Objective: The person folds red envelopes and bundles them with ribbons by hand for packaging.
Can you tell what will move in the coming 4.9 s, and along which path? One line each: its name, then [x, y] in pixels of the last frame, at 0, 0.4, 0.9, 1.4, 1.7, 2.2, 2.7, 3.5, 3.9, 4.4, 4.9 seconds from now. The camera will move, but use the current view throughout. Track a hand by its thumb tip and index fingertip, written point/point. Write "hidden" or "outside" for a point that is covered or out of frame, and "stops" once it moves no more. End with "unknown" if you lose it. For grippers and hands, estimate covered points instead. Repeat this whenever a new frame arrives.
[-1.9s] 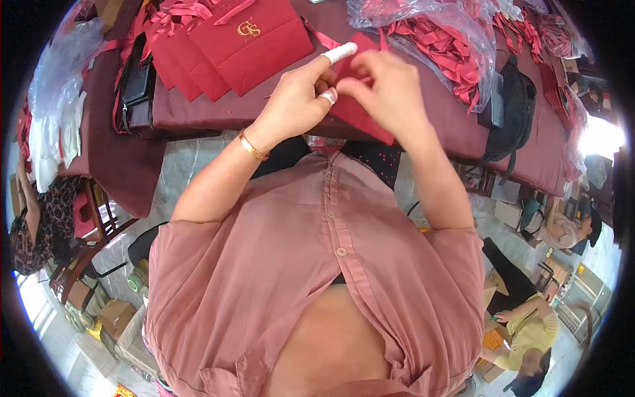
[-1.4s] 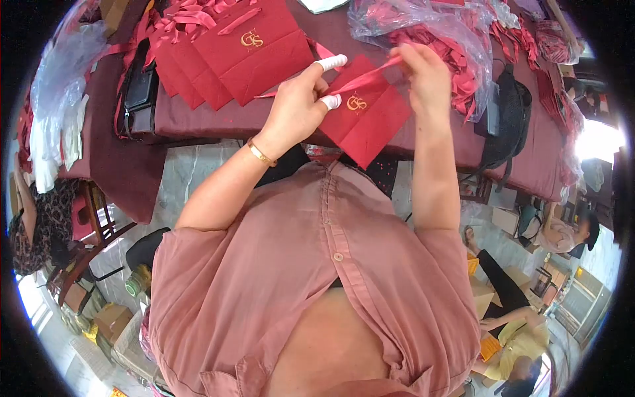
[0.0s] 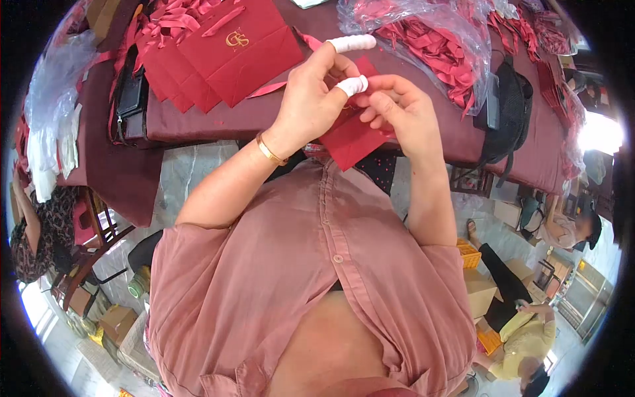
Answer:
red paper gift bag with gold logo: [354, 124] [353, 118] [354, 120] [355, 102] [354, 98] [360, 118] [379, 107] [375, 129] [374, 125] [368, 119] [356, 108]
red satin ribbon: [363, 99] [365, 102] [357, 104] [364, 96] [378, 77] [381, 97] [398, 100] [390, 134] [388, 130] [390, 123] [391, 86]
left hand: [358, 80]/[362, 43] [342, 78]/[346, 44] [348, 85]/[360, 42] [342, 73]/[338, 26] [332, 70]/[330, 27] [330, 93]/[359, 39] [325, 76]/[337, 60] [325, 145]/[383, 109] [329, 139]/[371, 119] [325, 132]/[357, 111] [326, 123]/[369, 73]
right hand: [375, 89]/[369, 87] [379, 84]/[379, 78] [368, 79]/[371, 76] [376, 57]/[394, 40] [395, 76]/[399, 64] [391, 95]/[391, 83] [419, 93]/[417, 78] [407, 106]/[404, 92] [410, 101]/[409, 88] [413, 95]/[418, 79] [351, 132]/[357, 123]

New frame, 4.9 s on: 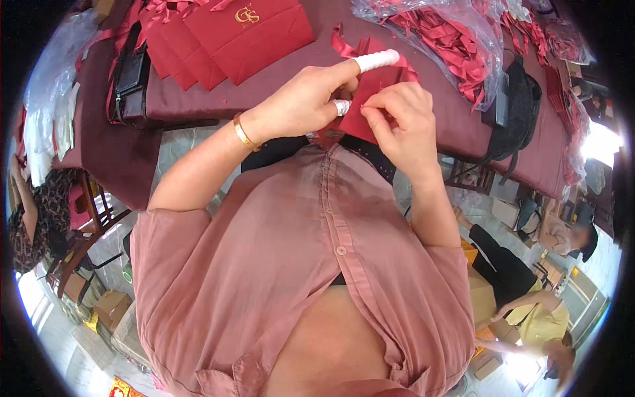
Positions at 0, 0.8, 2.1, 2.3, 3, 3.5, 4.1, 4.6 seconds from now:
red paper gift bag with gold logo: [369, 91] [393, 94] [437, 75] outside [261, 41] [236, 45] [237, 27] [203, 11]
stack of red gift bags: [228, 38] [228, 38] [228, 38] [228, 38] [194, 27] [216, 18] [219, 0] outside
red satin ribbon: [407, 71] [399, 85] [407, 47] hidden hidden hidden hidden hidden
left hand: [337, 105]/[386, 57] [332, 95]/[393, 63] [289, 18]/outside [210, 53]/[174, 24] [216, 63]/[137, 59] [210, 52]/[148, 36] [222, 37]/[146, 16] [172, 14]/[134, 24]
right hand: [363, 116]/[369, 107] [415, 91]/[420, 71] [469, 86]/[480, 70] [472, 30]/[489, 14] [262, 24]/outside [258, 26]/outside [256, 23]/outside outside

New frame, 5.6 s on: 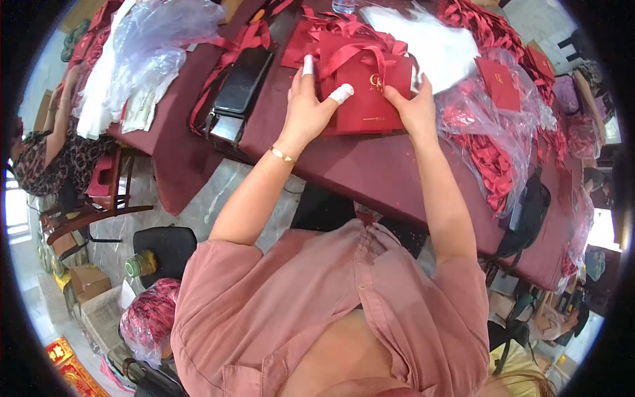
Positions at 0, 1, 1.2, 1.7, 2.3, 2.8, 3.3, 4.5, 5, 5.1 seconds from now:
red paper gift bag with gold logo: [371, 93] [467, 96] [460, 76] [379, 94] [376, 78] [372, 69] [346, 46] hidden hidden hidden
stack of red gift bags: [361, 79] [364, 99] [363, 98] [359, 84] [358, 71] [353, 59] [336, 39] [440, 133] [438, 148] [435, 149]
left hand: [350, 93]/[305, 60] [345, 118]/[313, 78] [345, 117]/[314, 78] [358, 118]/[304, 77] [361, 98]/[312, 53] [358, 70]/[300, 32] [332, 38]/[289, 30] [418, 175]/[388, 77] [408, 184]/[399, 109] [416, 170]/[390, 99]
right hand: [386, 88]/[425, 72] [495, 121]/[495, 102] [486, 127]/[493, 96] [423, 103]/[417, 97] [382, 94]/[383, 82] [377, 79]/[377, 69] [352, 51]/[352, 44] [425, 172]/[441, 141] [431, 179]/[432, 152] [425, 191]/[434, 159]

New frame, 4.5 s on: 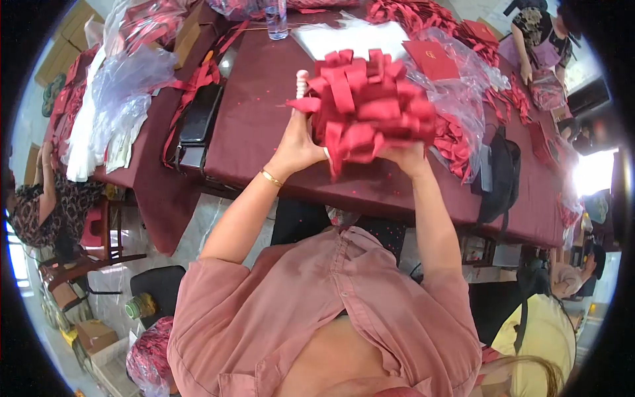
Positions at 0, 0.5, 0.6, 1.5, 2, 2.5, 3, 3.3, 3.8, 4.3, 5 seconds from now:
stack of red gift bags: [365, 111] [367, 125] [365, 127] [360, 120] [364, 127] [369, 124] [367, 126] [363, 128] [376, 131] [364, 128] [371, 126]
red paper gift bag with gold logo: hidden hidden hidden hidden hidden hidden hidden [362, 116] [369, 86] [366, 106] [438, 42]
left hand: [350, 151]/[304, 78] [350, 166]/[324, 103] [352, 150]/[317, 97] [353, 156]/[321, 95] [343, 151]/[323, 112] [350, 154]/[322, 108] [343, 144]/[331, 111] [356, 159]/[330, 107] [351, 158]/[327, 107] [353, 156]/[326, 104] [355, 161]/[329, 108]
right hand: [371, 156]/[380, 123] [377, 158]/[372, 135] [374, 171]/[376, 141] [335, 158]/[340, 84] [402, 117]/[399, 103] [414, 102]/[412, 91] [398, 98]/[396, 88] [396, 119]/[390, 104] [419, 72]/[417, 62] [412, 101]/[393, 77] [480, 56]/[487, 47]

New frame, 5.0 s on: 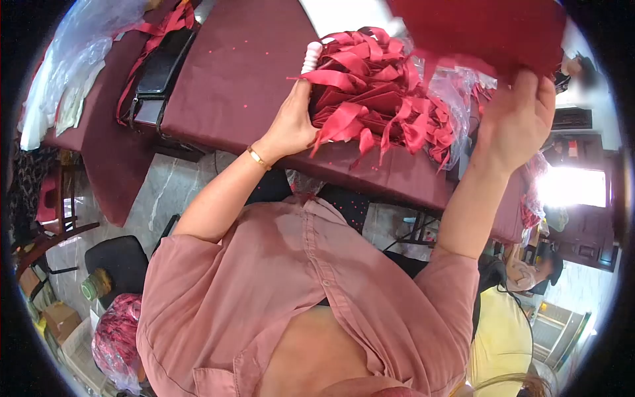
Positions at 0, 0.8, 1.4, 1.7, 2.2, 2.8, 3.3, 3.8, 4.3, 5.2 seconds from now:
stack of red gift bags: [365, 95] [355, 75] [373, 85] [369, 87] [413, 56] [345, 68] [353, 76] [356, 80] [357, 84] [335, 59]
red paper gift bag with gold logo: [478, 32] [347, 110] [365, 124] [356, 126] hidden hidden hidden hidden hidden hidden
left hand: [341, 130]/[320, 67] [341, 66]/[298, 37] [362, 114]/[320, 35] [363, 131]/[345, 58] [370, 97]/[379, 65] [322, 108]/[315, 71] [391, 120]/[418, 17] [381, 118]/[393, 41] [359, 101]/[388, 36] [349, 88]/[351, 31]
right hand: [519, 62]/[528, 57] [352, 78]/[344, 57] [376, 132]/[404, 102] [375, 126]/[384, 95] [391, 127]/[430, 78] [347, 105]/[366, 74] [348, 118]/[363, 78] [346, 123]/[389, 66] [353, 106]/[368, 66] [421, 49]/[400, 29]

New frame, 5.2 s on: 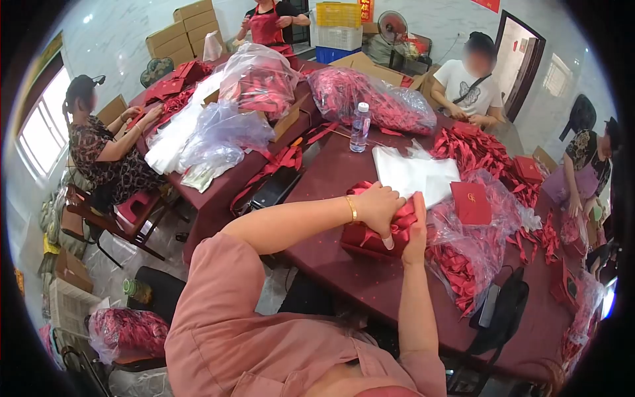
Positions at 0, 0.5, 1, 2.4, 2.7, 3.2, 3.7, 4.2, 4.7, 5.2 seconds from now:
right hand: [439, 216]/[433, 199] [407, 227]/[407, 217] [407, 227]/[407, 218] [404, 226]/[404, 219] [403, 230]/[404, 221] [409, 228]/[408, 220] [415, 228]/[410, 220] [423, 223]/[426, 209] [432, 224]/[433, 208] [449, 222]/[427, 208]

